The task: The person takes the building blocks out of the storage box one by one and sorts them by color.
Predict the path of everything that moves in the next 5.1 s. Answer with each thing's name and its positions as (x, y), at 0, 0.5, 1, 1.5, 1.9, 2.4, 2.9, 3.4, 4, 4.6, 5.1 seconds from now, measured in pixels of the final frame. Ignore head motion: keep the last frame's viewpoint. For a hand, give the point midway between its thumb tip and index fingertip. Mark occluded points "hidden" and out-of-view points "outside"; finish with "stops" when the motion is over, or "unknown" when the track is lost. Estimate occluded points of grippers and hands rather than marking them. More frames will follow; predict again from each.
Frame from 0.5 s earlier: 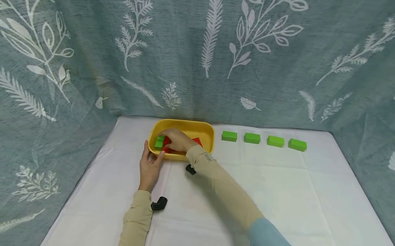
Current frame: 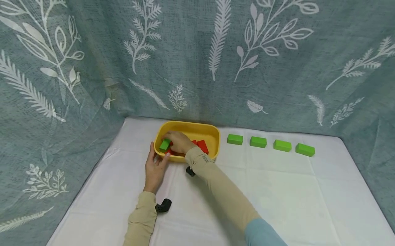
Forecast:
green rectangular block: (165, 145) (167, 145) (175, 142) (190, 138) (201, 133) (218, 131) (238, 133) (260, 135) (279, 139) (299, 141) (322, 146)
right hand: (160, 141) (162, 140) (172, 136) (186, 134) (196, 130) (214, 128) (233, 130) (255, 132) (272, 136) (293, 139) (315, 144)

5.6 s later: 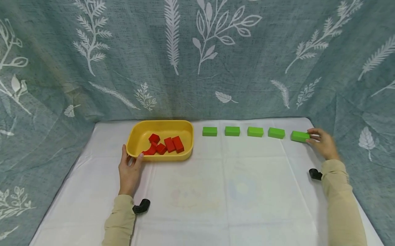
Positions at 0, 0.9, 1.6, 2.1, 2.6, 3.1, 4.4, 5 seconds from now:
thick red rectangular block: (178, 144) (178, 144) (178, 144) (178, 144) (178, 144) (177, 147) (191, 139) (206, 146)
right hand: (296, 135) (288, 129) (228, 121) (186, 128) (167, 140) (170, 143) (189, 136) (204, 141)

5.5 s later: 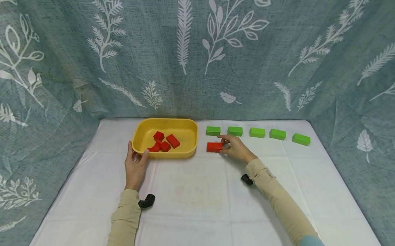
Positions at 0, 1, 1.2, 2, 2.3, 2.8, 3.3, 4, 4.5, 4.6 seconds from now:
flat red rectangular block: (173, 141) (173, 141) (173, 141) (179, 136) (194, 133) (226, 135) (235, 144) stops
right hand: (210, 143) (176, 133) (167, 138) (175, 132) (190, 130) (221, 133) (230, 142) (229, 143) (217, 137) (212, 135)

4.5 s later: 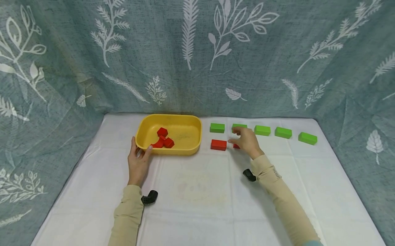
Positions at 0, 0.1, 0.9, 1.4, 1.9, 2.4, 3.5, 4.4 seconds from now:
red cube block: (169, 143) (169, 143) (169, 143) (170, 141) (176, 136) (197, 132) (249, 135) (260, 145)
right hand: (221, 135) (216, 133) (166, 140) (161, 140) (168, 133) (190, 128) (241, 132) (251, 140)

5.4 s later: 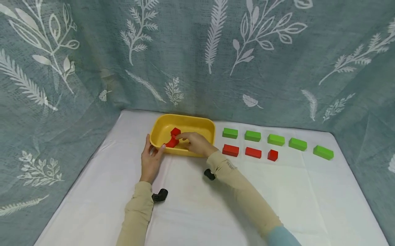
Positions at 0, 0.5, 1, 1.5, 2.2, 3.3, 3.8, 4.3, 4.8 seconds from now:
red arch block: (172, 143) (172, 142) (176, 144) (207, 138) (248, 140) (296, 162) (294, 165) stops
right hand: (174, 141) (167, 140) (172, 139) (202, 133) (243, 136) (290, 157) (293, 156) (276, 145) (224, 136)

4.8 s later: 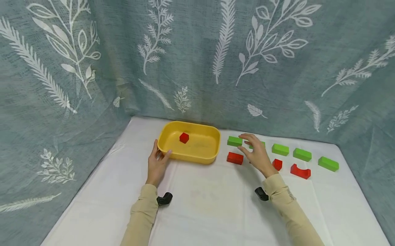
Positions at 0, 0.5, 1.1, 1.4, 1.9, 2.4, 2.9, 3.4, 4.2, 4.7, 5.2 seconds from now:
red cube block: (184, 138) (184, 138) (184, 137) (185, 139) (188, 139) (197, 138) (211, 138) (226, 142) (269, 153) (287, 160) (297, 163)
right hand: (229, 142) (190, 137) (177, 137) (178, 136) (181, 136) (191, 136) (205, 136) (220, 139) (262, 150) (280, 156) (289, 159)

